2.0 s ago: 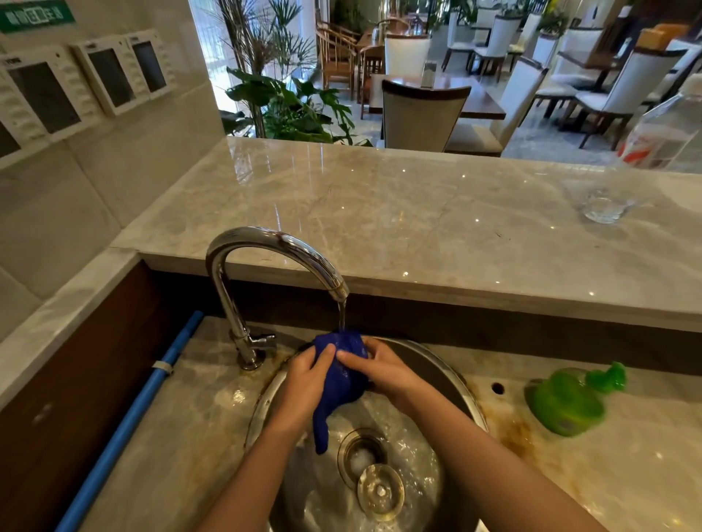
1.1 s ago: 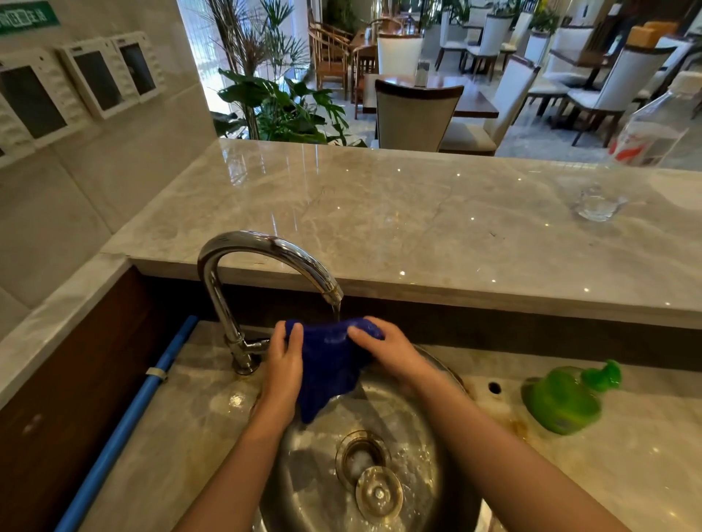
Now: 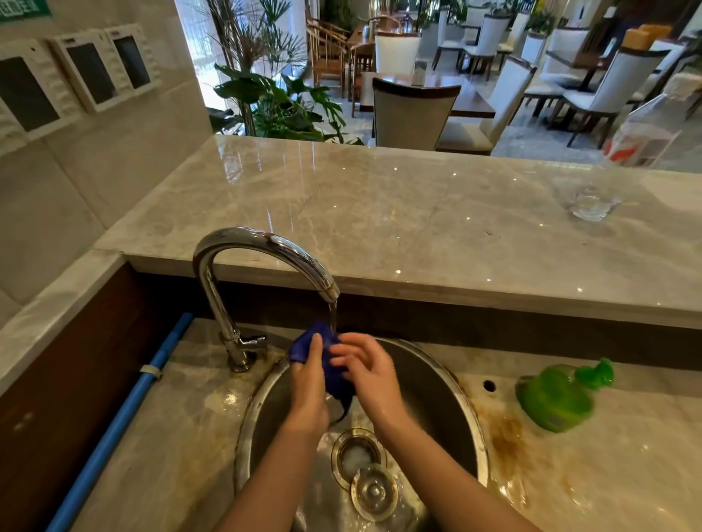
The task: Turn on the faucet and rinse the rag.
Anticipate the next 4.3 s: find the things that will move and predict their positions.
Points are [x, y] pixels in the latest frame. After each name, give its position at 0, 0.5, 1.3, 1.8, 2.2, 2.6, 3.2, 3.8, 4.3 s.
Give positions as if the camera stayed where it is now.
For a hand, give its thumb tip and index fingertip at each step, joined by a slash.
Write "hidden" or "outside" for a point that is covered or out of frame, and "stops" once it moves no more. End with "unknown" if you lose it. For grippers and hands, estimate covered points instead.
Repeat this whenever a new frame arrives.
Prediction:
blue rag: [329, 364] [330, 367] [345, 326] [329, 372] [328, 351] [333, 365] [327, 370] [360, 357] [339, 377]
left hand: [320, 339]/[322, 341] [320, 347]/[352, 363] [332, 286]/[343, 308] [319, 319]/[325, 335] [315, 344]/[322, 343] [294, 340]/[307, 342] [295, 325]/[307, 341] [304, 344]/[310, 355] [323, 348]/[347, 350]
right hand: [344, 357]/[334, 338] [338, 383]/[324, 347] [337, 313]/[317, 315] [343, 345]/[332, 370] [322, 356]/[337, 344] [363, 347]/[352, 342] [358, 330]/[340, 341] [352, 336]/[340, 315] [340, 354]/[350, 342]

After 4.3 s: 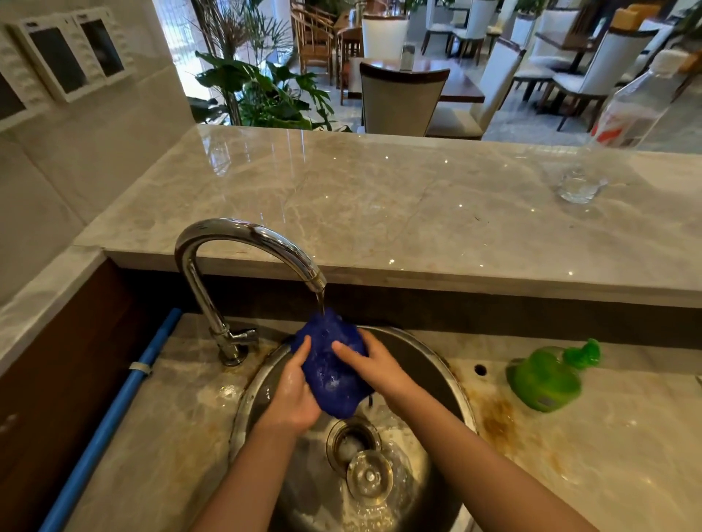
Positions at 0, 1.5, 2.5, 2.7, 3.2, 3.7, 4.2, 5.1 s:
blue rag: [330, 367] [328, 367] [309, 352] [331, 354] [308, 362] [317, 368] [333, 359] [327, 383]
left hand: [314, 339]/[338, 340] [336, 305]/[329, 323] [297, 326]/[307, 331] [317, 342]/[324, 338] [278, 330]/[286, 328] [306, 353]/[309, 340] [307, 355]/[315, 351] [321, 342]/[323, 345]
right hand: [331, 345]/[341, 332] [324, 316]/[310, 326] [312, 339]/[309, 326] [326, 313]/[323, 325] [338, 340]/[331, 330] [315, 401]/[315, 358] [349, 329]/[333, 341] [323, 338]/[319, 329]

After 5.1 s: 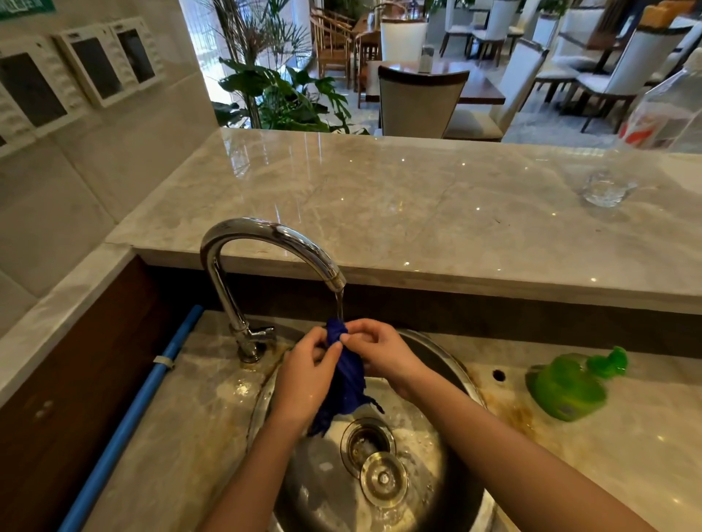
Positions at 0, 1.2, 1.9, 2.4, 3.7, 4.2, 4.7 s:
blue rag: [343, 382] [345, 348] [408, 358] [404, 348] [267, 389] [379, 389] [364, 391]
left hand: [338, 341]/[340, 344] [292, 329]/[301, 334] [332, 299]/[337, 292] [317, 298]/[325, 293] [160, 387]/[164, 372] [349, 339]/[353, 333] [350, 356]/[360, 342]
right hand: [340, 337]/[336, 328] [400, 299]/[389, 303] [483, 319]/[473, 311] [504, 305]/[489, 303] [353, 303]/[341, 312] [386, 322]/[378, 324] [396, 332]/[381, 323]

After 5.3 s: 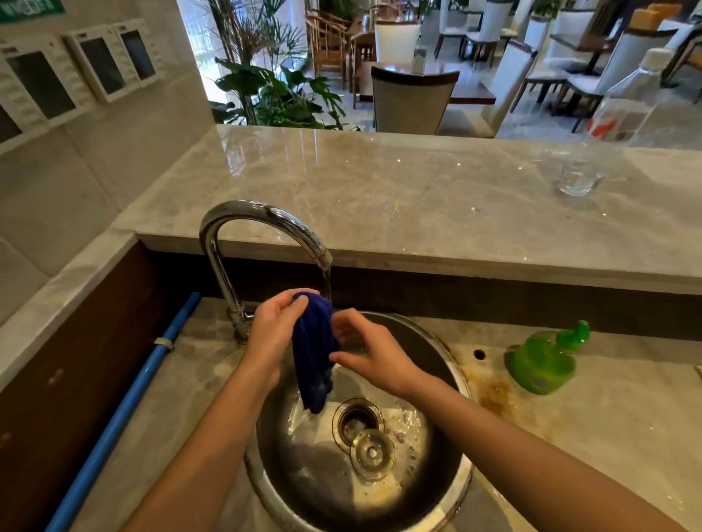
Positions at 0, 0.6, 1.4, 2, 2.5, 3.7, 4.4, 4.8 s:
blue rag: [314, 346] [335, 337] [307, 358] [305, 363] [328, 339] [336, 335] [315, 346] [331, 343]
left hand: [304, 300]/[318, 292] [295, 313]/[307, 304] [295, 314]/[305, 306] [297, 309]/[319, 301] [311, 318]/[318, 303] [306, 301]/[312, 295] [352, 304]/[351, 308] [342, 277]/[346, 275]
right hand: [330, 354]/[325, 324] [360, 297]/[344, 297] [349, 307]/[352, 314] [323, 342]/[313, 328] [349, 303]/[338, 297] [371, 300]/[362, 294] [363, 250]/[376, 254] [331, 353]/[328, 332]

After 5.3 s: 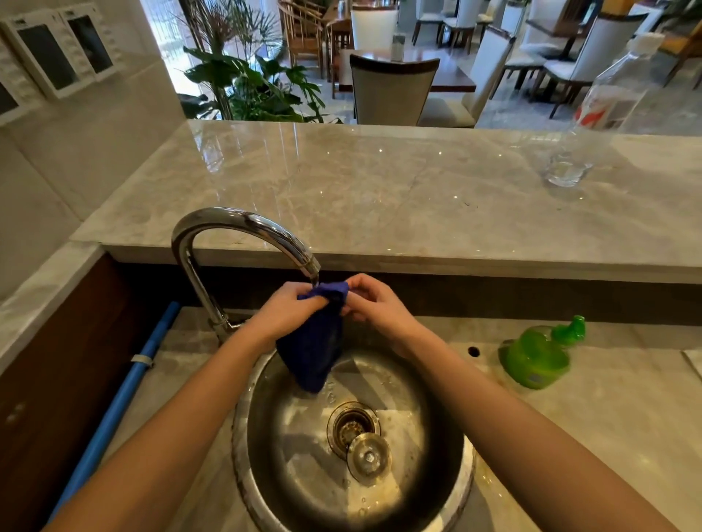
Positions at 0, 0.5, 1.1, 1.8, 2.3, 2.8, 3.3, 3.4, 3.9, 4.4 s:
blue rag: [314, 338] [302, 333] [326, 333] [326, 300] [320, 323] [318, 333] [338, 331] [334, 324] [326, 334] [325, 330]
left hand: [331, 294]/[336, 300] [273, 332]/[291, 336] [305, 300]/[297, 309] [314, 274]/[328, 293] [304, 286]/[314, 300] [285, 304]/[301, 306] [329, 342]/[347, 344] [317, 334]/[330, 327] [304, 323]/[339, 328] [303, 317]/[306, 304]
right hand: [339, 299]/[336, 291] [319, 331]/[319, 291] [346, 331]/[336, 314] [321, 303]/[302, 308] [328, 320]/[310, 331] [340, 314]/[334, 323] [333, 296]/[331, 302] [330, 298]/[333, 299] [322, 296]/[316, 292] [343, 300]/[346, 298]

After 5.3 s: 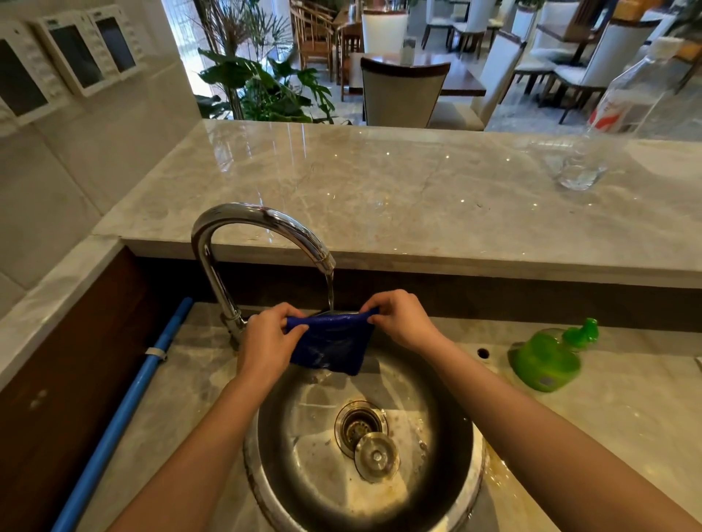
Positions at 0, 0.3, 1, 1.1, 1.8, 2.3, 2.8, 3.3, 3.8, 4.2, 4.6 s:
blue rag: [332, 340] [334, 332] [331, 332] [335, 327] [343, 327] [339, 321] [332, 326] [327, 355] [340, 346] [343, 329] [345, 327]
left hand: [304, 323]/[305, 315] [303, 318]/[302, 320] [319, 298]/[317, 310] [310, 295]/[318, 309] [337, 269]/[345, 275] [325, 271]/[338, 277] [309, 269]/[325, 288] [275, 316]/[299, 323] [349, 294]/[326, 288] [330, 319]/[328, 294] [314, 325]/[319, 316]
right hand: [369, 316]/[358, 312] [368, 305]/[358, 301] [348, 334]/[340, 302] [340, 357]/[338, 306] [342, 297]/[313, 316] [342, 299]/[319, 301] [338, 314]/[317, 331] [336, 326]/[327, 342] [333, 314]/[329, 323] [352, 292]/[337, 304] [351, 295]/[348, 293]

